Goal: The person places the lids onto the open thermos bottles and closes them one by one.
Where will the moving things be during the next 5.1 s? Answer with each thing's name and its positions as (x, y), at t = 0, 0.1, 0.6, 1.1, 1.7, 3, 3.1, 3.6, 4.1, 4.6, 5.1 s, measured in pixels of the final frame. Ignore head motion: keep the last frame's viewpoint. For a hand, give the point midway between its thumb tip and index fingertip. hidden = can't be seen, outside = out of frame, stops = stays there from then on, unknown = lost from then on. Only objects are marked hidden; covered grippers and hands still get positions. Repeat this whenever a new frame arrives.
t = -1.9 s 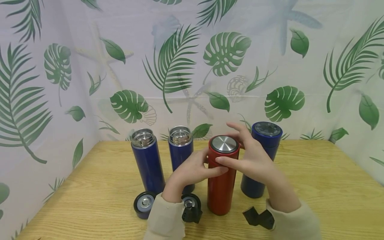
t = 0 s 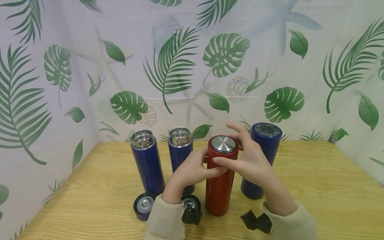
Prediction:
red thermos bottle: (219, 187) (219, 187) (219, 186) (219, 186) (220, 181) (222, 169) stops
red lid with silver top: (223, 149) (223, 149) (221, 149) (221, 149) (222, 145) (224, 134) stops
left hand: (227, 156) (227, 156) (225, 157) (223, 161) (222, 158) (224, 148) (224, 147) (224, 146) (221, 141) (224, 146) (213, 152)
right hand: (224, 140) (224, 141) (222, 141) (229, 140) (230, 139) (235, 133) (235, 133) (234, 134) (233, 134) (230, 136) (227, 136)

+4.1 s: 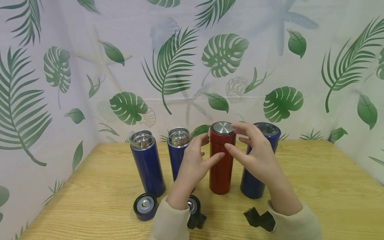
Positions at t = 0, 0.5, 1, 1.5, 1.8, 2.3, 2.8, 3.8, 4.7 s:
left hand: (220, 141) (222, 146) (212, 152) (199, 154) (194, 155) (184, 156) (181, 155) (182, 173) (180, 177)
right hand: (232, 134) (229, 136) (225, 136) (221, 136) (215, 136) (207, 139) (200, 147) (190, 166) (185, 187)

